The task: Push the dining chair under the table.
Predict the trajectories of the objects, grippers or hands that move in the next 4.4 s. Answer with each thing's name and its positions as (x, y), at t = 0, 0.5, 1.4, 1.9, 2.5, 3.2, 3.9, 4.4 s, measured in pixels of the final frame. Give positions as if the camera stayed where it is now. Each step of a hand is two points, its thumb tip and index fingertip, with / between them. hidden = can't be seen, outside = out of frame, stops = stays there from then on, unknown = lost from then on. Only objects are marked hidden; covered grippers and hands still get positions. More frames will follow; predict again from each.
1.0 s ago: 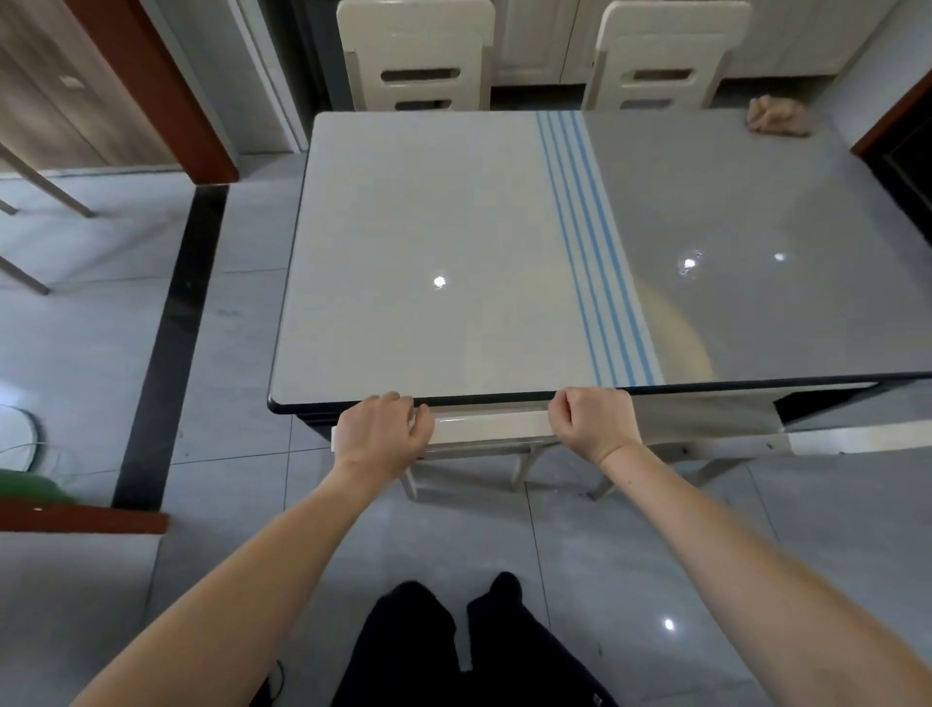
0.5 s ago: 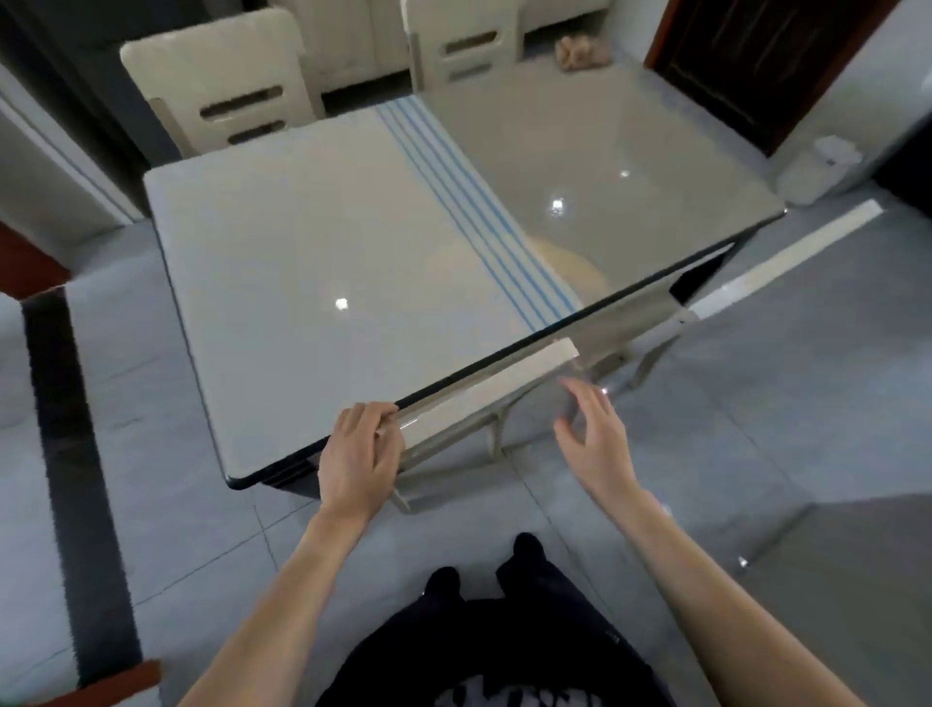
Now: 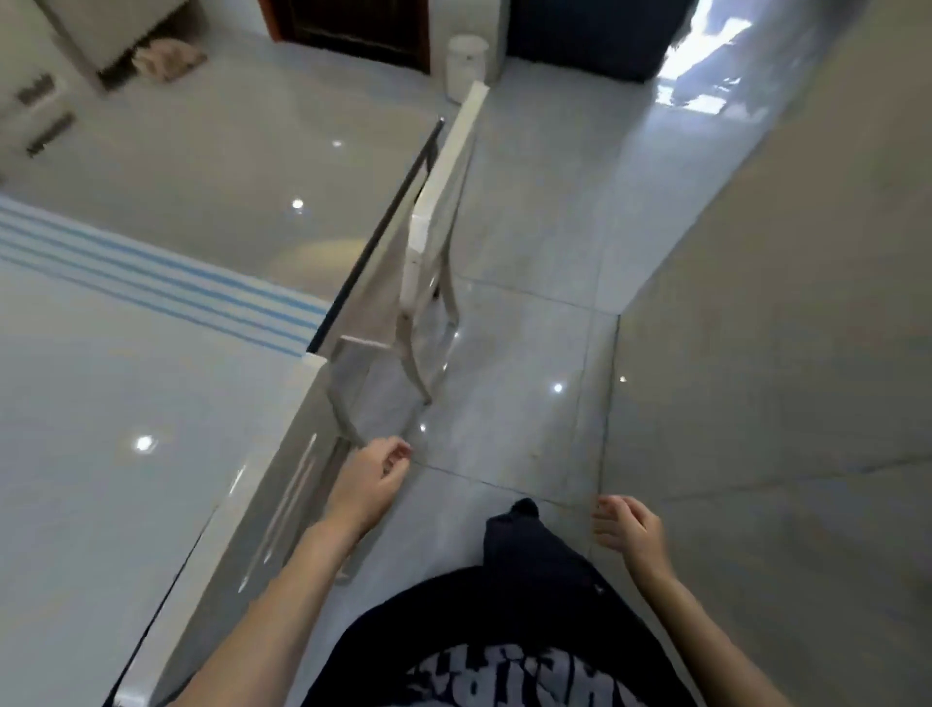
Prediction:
left hand: (405, 462)/(411, 463) (457, 401)/(467, 407) (532, 164)/(539, 165) (506, 100)/(515, 96) (487, 8)/(492, 11) (452, 3)/(456, 0) outside outside
right hand: (609, 503)/(597, 511) (658, 419)/(648, 423) (679, 215)/(671, 217) (612, 80)/(608, 85) (596, 12)/(590, 17) outside outside outside

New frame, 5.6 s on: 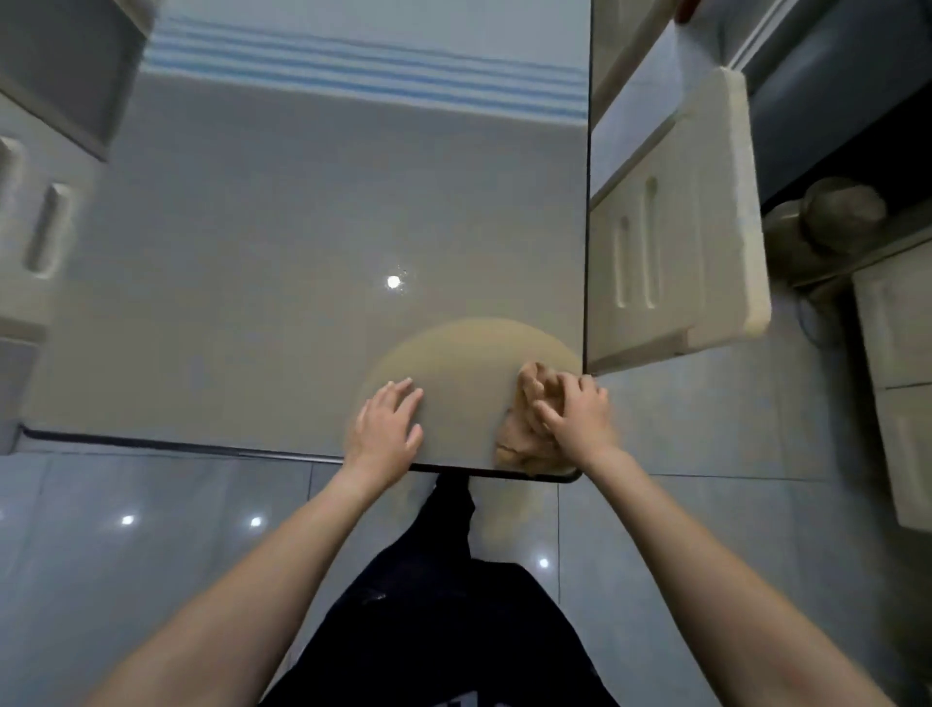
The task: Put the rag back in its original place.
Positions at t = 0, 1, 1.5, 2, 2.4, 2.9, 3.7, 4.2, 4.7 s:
tan rag: (530, 426) outside outside outside outside outside outside outside outside
left hand: (416, 425)/(416, 390) (607, 556)/(611, 566) (670, 488)/(675, 502) outside outside outside outside outside outside
right hand: (538, 404)/(559, 384) outside outside outside outside outside outside outside outside

